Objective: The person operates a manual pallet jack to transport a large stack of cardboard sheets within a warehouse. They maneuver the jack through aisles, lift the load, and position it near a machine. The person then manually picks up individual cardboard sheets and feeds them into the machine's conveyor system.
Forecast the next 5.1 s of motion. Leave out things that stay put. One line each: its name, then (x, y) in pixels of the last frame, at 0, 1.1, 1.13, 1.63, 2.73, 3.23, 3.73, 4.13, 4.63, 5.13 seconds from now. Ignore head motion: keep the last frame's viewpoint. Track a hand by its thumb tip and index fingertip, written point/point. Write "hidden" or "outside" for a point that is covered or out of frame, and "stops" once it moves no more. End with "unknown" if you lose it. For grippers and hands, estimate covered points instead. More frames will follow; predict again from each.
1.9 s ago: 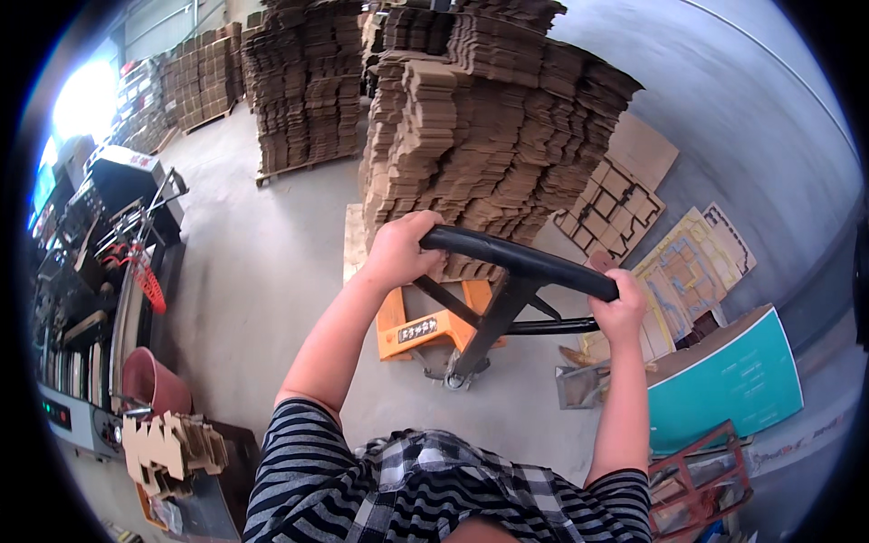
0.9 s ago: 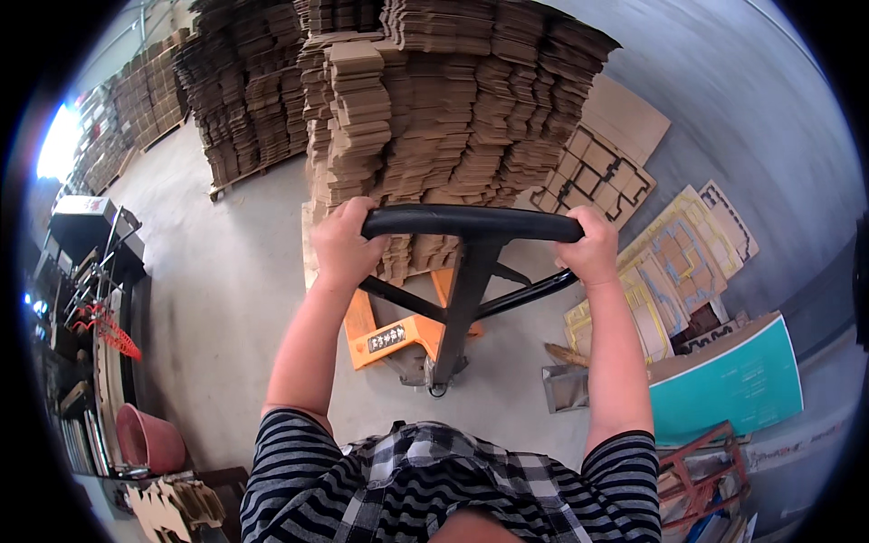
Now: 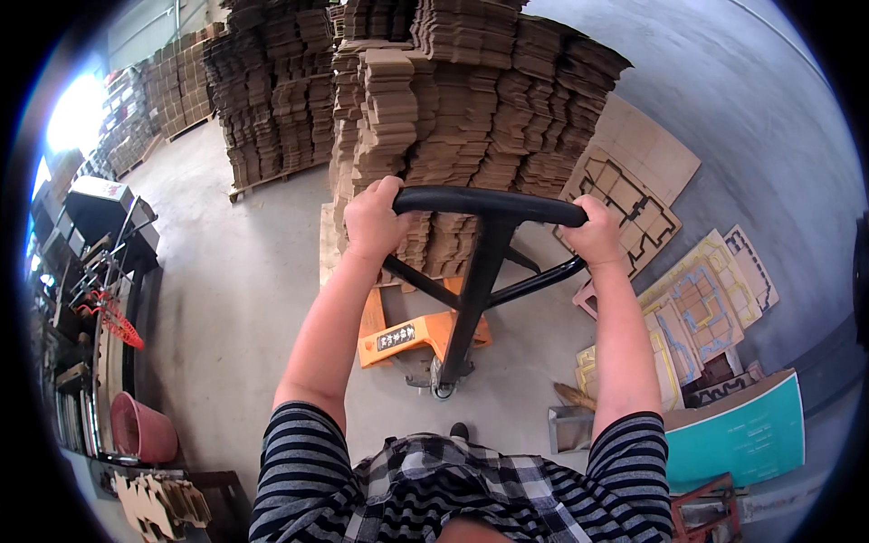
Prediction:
orange pallet jack with black handle: (437, 330) (443, 322) (441, 320) (441, 313) (464, 309) (482, 361) (471, 443) (489, 461) (475, 452) (466, 446)
tall stack of die-cut cardboard sheets on a wooden pallet: (459, 125) (463, 156) (460, 157) (457, 156) (493, 118) (515, 149) (519, 289) (539, 316) (531, 306) (509, 280)
left hand: (408, 209)/(401, 188) (375, 209)/(366, 204) (376, 210)/(366, 205) (391, 194)/(379, 187) (382, 209)/(369, 211) (388, 327)/(375, 321) (439, 453)/(431, 446) (457, 531)/(461, 533) outside outside
right hand: (567, 216)/(575, 210) (576, 218)/(582, 223) (577, 217)/(582, 223) (578, 201)/(582, 207) (548, 203)/(556, 202) (580, 296)/(591, 293) (616, 451)/(612, 418) (596, 514)/(604, 501) outside/(568, 535) outside

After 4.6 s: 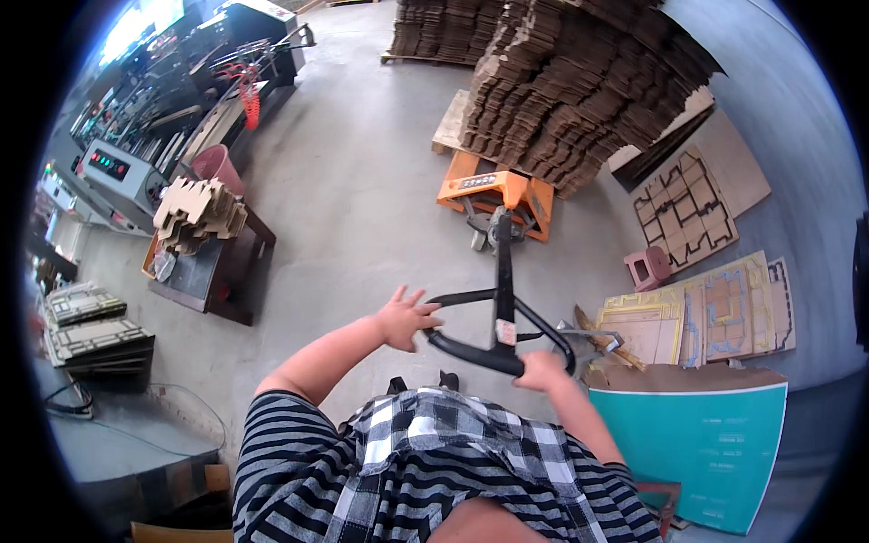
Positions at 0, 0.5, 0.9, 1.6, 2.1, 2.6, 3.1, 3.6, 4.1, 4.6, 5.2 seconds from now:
orange pallet jack with black handle: (508, 189) (502, 195) (516, 191) (536, 191) (519, 187) (512, 187) (514, 190) (488, 193) (487, 180) (489, 180) (455, 179)
tall stack of die-cut cardboard sheets on a wooden pallet: (577, 92) (571, 80) (586, 85) (603, 101) (591, 91) (583, 78) (590, 81) (559, 73) (564, 56) (545, 50) (510, 62)
left hand: (415, 350)/(445, 321) (439, 399)/(458, 364) (461, 359)/(475, 318) (462, 318)/(464, 301) (422, 368)/(426, 352) (420, 361)/(423, 352) (441, 335)/(445, 322) (456, 308)/(461, 299) (436, 323)/(445, 310) (411, 332)/(411, 329) (373, 299)/(383, 294)
right hand: (518, 385)/(525, 369) (477, 408)/(485, 393) (506, 377)/(512, 361) (520, 342)/(525, 326) (480, 385)/(485, 372) (471, 385)/(479, 372) (497, 363)/(509, 347) (537, 351)/(548, 336) (517, 355)/(527, 341) (474, 345)/(483, 334) (438, 359)/(450, 349)

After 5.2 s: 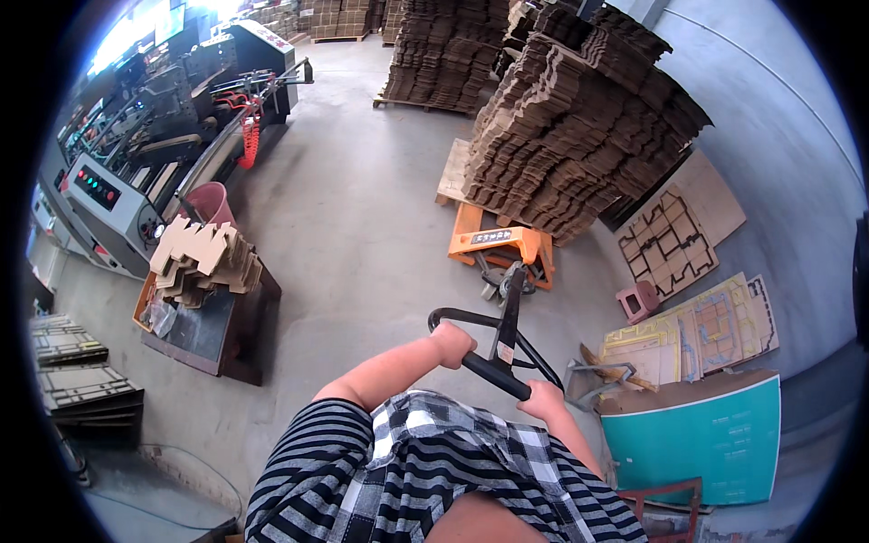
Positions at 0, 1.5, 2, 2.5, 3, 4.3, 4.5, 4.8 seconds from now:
orange pallet jack with black handle: (524, 243) (566, 241) (568, 232) (562, 210) (582, 199) (546, 161) (529, 154) (515, 142)
tall stack of die-cut cardboard sheets on a wooden pallet: (577, 138) (624, 139) (634, 131) (621, 110) (624, 115) (606, 102) (593, 93) (582, 83)
left hand: (453, 361)/(460, 356) (523, 240)/(531, 224) (549, 162)/(549, 146) (568, 138)/(566, 125) (561, 165)/(559, 153) (540, 114)/(537, 105) (526, 100)/(522, 93) (512, 87)/(508, 81)
right hand: (520, 407)/(527, 396) (628, 306)/(638, 300) (642, 224)/(652, 224) (647, 189)/(655, 190) (644, 178)/(645, 175) (588, 115)/(592, 115) (582, 110)/(585, 109) (575, 103)/(577, 102)

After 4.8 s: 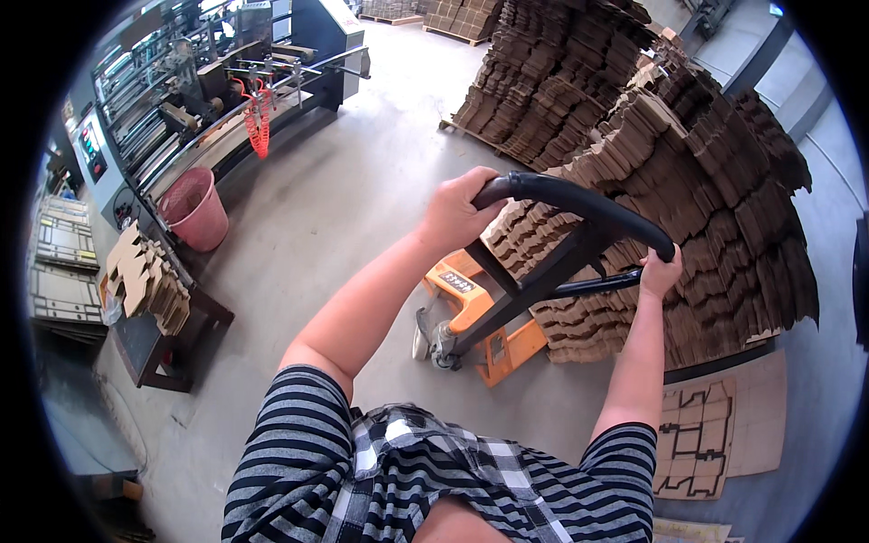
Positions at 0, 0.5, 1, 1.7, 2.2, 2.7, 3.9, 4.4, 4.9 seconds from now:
orange pallet jack with black handle: (478, 307) (455, 278) (428, 244) (377, 171) (351, 145) (312, 111) (253, 99) (248, 92) (272, 111)
tall stack of die-cut cardboard sheets on a wooden pallet: (676, 224) (594, 225) (554, 174) (474, 107) (434, 79) (371, 50) (295, 47) (293, 35) (353, 32)
left hand: (501, 200)/(497, 181) (510, 160)/(502, 150) (497, 151)/(494, 145) (407, 141)/(400, 138) (389, 113)/(384, 111) (359, 92)/(357, 90) (265, 83)/(265, 79) (230, 89)/(235, 82) (348, 59)/(357, 54)
right hand: (651, 244)/(656, 244) (629, 261)/(634, 259) (572, 296)/(581, 301) (339, 242)/(340, 253) (293, 185)/(292, 192) (243, 152)/(247, 153) (170, 170)/(178, 167) (163, 180)/(162, 190) (235, 145)/(232, 151)

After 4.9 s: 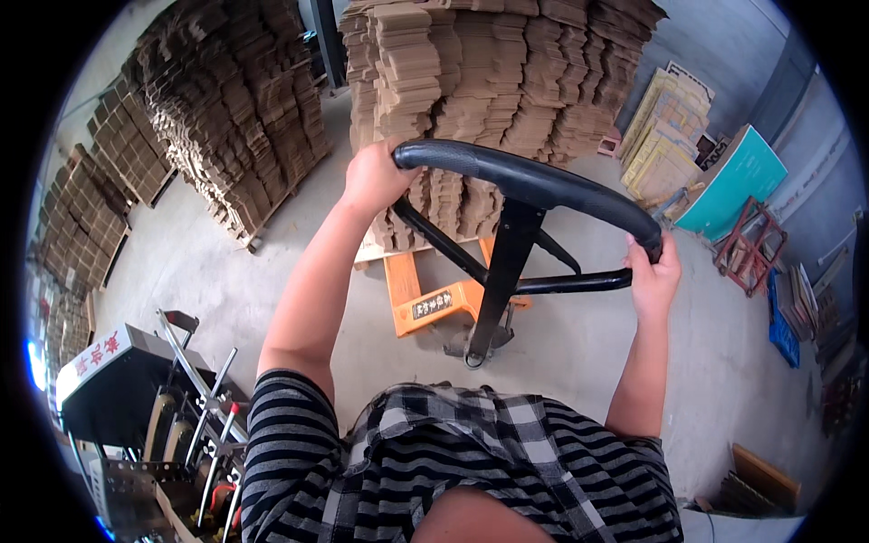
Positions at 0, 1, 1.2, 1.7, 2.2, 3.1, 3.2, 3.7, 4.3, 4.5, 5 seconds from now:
orange pallet jack with black handle: (470, 299) (468, 228) (468, 229) (507, 229) (558, 208) (587, 187) (591, 205) (580, 248) (579, 242) (581, 244) (572, 285)
tall stack of die-cut cardboard sheets on a wooden pallet: (482, 102) (458, 81) (450, 81) (462, 93) (496, 89) (522, 60) (536, 67) (532, 108) (517, 96) (511, 97) (507, 129)
left hand: (415, 169)/(406, 158) (511, 122)/(508, 117) (524, 122)/(522, 118) (554, 114)/(547, 110) (570, 106)/(566, 104) (561, 115)/(555, 112) (571, 137)/(563, 131) (626, 162)/(616, 160) (594, 171)/(584, 164) (581, 174)/(569, 168) (564, 184)/(551, 177)
right hand: (631, 241)/(642, 235) (565, 281)/(580, 276) (598, 273)/(609, 270) (647, 233)/(653, 230) (685, 201)/(688, 197) (652, 124)/(651, 120) (648, 130)/(646, 125) (643, 124)/(645, 126) (676, 166)/(678, 164) (687, 191)/(690, 189) (704, 230)/(708, 233)

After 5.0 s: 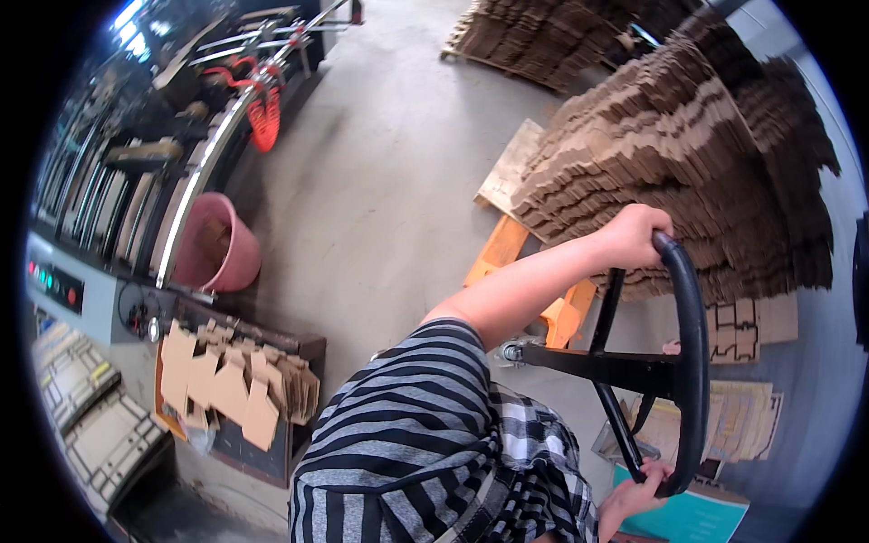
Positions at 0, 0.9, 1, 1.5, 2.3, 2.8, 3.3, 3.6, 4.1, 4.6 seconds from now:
orange pallet jack with black handle: (559, 315) (486, 440) (495, 454) (513, 510) (572, 460) (587, 438) (644, 409) (667, 398) (689, 354) (695, 324)
tall stack of die-cut cardboard sheets on a wooden pallet: (686, 176) (724, 353) (730, 373) (736, 443) (758, 349) (786, 316) (781, 315) (776, 316) (777, 277) (770, 232)
left hand: (661, 261)/(663, 243) (546, 266)/(549, 248) (528, 299)/(520, 279) (427, 524)/(418, 521) (572, 462)/(583, 445) (642, 310)/(649, 291) (696, 256)/(697, 249) (716, 252)/(713, 249) (737, 243)/(733, 241) (746, 255)/(741, 249)
right hand: (660, 464)/(658, 471) outside outside outside (685, 492)/(693, 495) (683, 483)/(693, 485) (707, 440)/(712, 444) (723, 411)/(725, 415) (743, 382)/(745, 385) (751, 375)/(754, 377)

